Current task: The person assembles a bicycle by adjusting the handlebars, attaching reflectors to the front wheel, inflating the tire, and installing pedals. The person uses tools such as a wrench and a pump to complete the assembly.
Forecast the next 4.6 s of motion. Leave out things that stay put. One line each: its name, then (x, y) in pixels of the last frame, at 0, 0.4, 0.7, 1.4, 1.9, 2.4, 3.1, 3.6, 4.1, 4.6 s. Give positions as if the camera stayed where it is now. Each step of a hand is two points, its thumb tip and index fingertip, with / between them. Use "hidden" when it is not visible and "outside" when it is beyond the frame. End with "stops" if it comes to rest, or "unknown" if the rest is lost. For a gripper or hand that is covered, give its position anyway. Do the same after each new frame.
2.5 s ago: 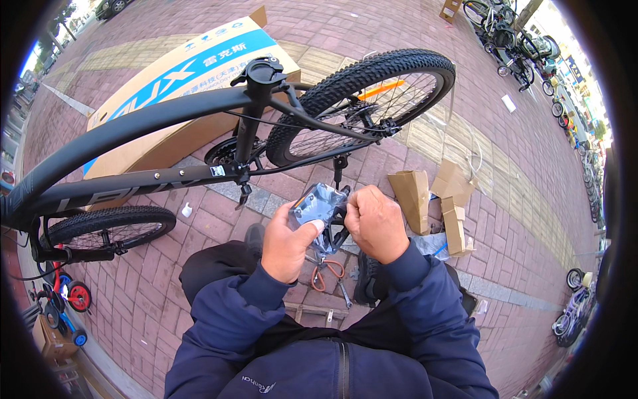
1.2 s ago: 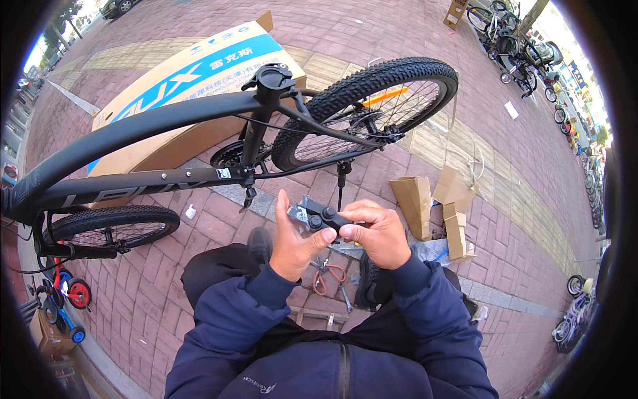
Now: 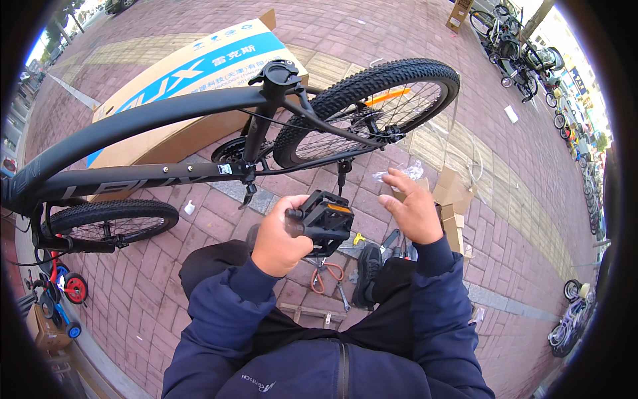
black bicycle pedal: (323, 231) (331, 225) (328, 222) (339, 234) (340, 232) (340, 229) (351, 234) (338, 245) (332, 246) (330, 246)
black bicycle pedal: (328, 211) (322, 209) (314, 209) (348, 209) (348, 215) (347, 209) (353, 263) (362, 270) (369, 167) (364, 145)
clear plastic wrapper: (401, 175) (352, 177) stops
long pedal wrench with black handle: (387, 244) (387, 244) (387, 244) (387, 244) (387, 244) (387, 244) (387, 244) (387, 244) (375, 254) (365, 242)
left hand: (310, 240)/(311, 201) (329, 238)/(315, 194) (329, 238)/(318, 197) (336, 244)/(331, 205) (340, 244)/(326, 203) (335, 242)/(328, 206) (348, 247)/(338, 207) (335, 255)/(322, 214) (333, 258)/(315, 224) (331, 256)/(312, 224)
right hand: (394, 190)/(396, 174) (341, 225)/(340, 196) (334, 229)/(345, 199) (336, 231)/(348, 218) (355, 228)/(361, 215) (336, 244)/(349, 236) (430, 189)/(425, 189) (393, 214)/(389, 212) (384, 243)/(391, 243) (363, 230)/(365, 235)

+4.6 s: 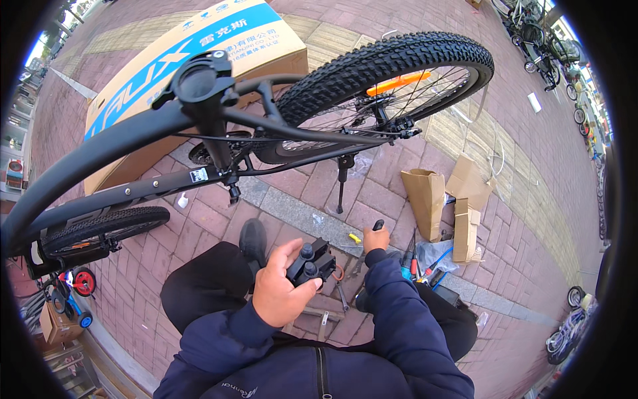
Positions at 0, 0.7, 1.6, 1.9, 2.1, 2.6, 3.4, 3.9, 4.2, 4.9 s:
black bicycle pedal: (316, 270) (261, 273) (291, 267) (288, 256) (289, 251) (259, 226) (218, 238) (235, 233) (239, 236) (242, 237)
black bicycle pedal: (306, 257) (227, 290) (289, 279) (274, 277) (265, 275) stops
long pedal wrench with black handle: (366, 249) hidden (258, 264) (202, 282) (148, 296) (157, 248) (67, 312) (104, 393) (190, 272) (108, 278)
black bicycle crank arm: (233, 196) (233, 196) (233, 196) (233, 196) (233, 196) (233, 196) (216, 207) (213, 204) (214, 208) (215, 201)
left hand: (316, 282)/(297, 243) (257, 265)/(235, 235) (287, 265)/(287, 258) (285, 260)/(286, 252) (287, 252)/(285, 245) (252, 215)/(250, 211) (208, 225)/(207, 220) (223, 210)/(226, 202) (225, 217)/(229, 207) (230, 215)/(234, 211)
right hand: (368, 226)/(370, 231) (303, 288)/(319, 280) (395, 162)/(391, 166) (382, 168)/(379, 172) (368, 176)/(368, 180) (341, 196)/(350, 200) (305, 204)/(314, 204) (310, 185)/(328, 191) (460, 131)/(413, 143) (380, 119)/(344, 143)

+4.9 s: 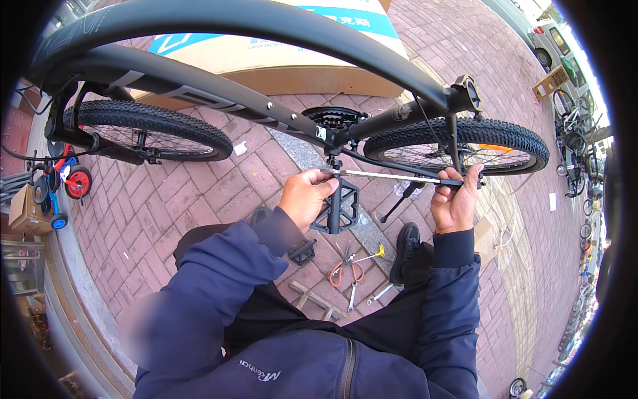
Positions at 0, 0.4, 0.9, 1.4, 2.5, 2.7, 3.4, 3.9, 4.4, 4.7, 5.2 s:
black bicycle pedal: (336, 205) (339, 205) (342, 203) (340, 205) (370, 200) (304, 196) (389, 205) (271, 197) (336, 196) (289, 200) (273, 193)
long pedal wrench with black handle: (401, 178) (416, 179) (402, 169) (384, 177) (405, 184) (339, 185) (447, 184) (336, 175) (366, 183) (368, 177) (309, 177)
black bicycle crank arm: (334, 163) (335, 164) (337, 162) (336, 164) (354, 171) (320, 171) (365, 171) (301, 165) (336, 171) (313, 165) (300, 168)
left hand: (336, 181)/(337, 180) (341, 180)/(337, 177) (342, 178)/(339, 174) (341, 181)/(336, 177) (314, 129)/(308, 126) (260, 98)/(250, 93) (238, 86)/(231, 82) (236, 87)/(230, 82) (241, 86)/(234, 81) (237, 87)/(230, 80) (235, 86)/(230, 79)
right hand: (481, 165)/(451, 169) (474, 177)/(464, 166) (464, 160)/(458, 161) (420, 176)/(412, 176) (414, 177)/(418, 181) (349, 182)/(354, 184) (474, 180)/(471, 183) (374, 175)/(373, 180) (370, 179)/(378, 183) (406, 177)/(406, 183) (325, 177)/(333, 182)

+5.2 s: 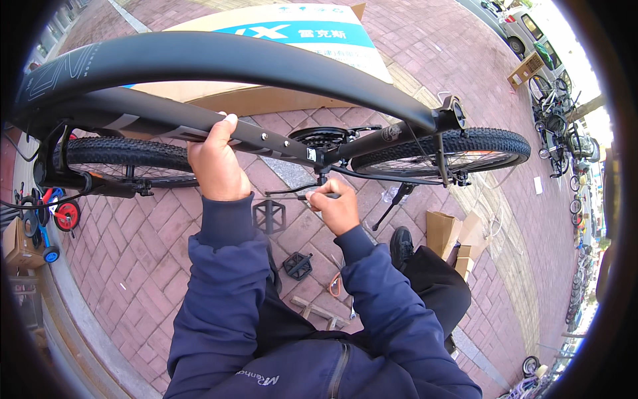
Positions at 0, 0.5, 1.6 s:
black bicycle pedal: (269, 216) (373, 218) (353, 221)
long pedal wrench with black handle: (302, 198) (438, 193) (426, 182)
black bicycle crank arm: (293, 190) (345, 185) (335, 186)
right hand: (318, 196)/(326, 200) (476, 182)/(475, 186) (467, 174)/(469, 186)

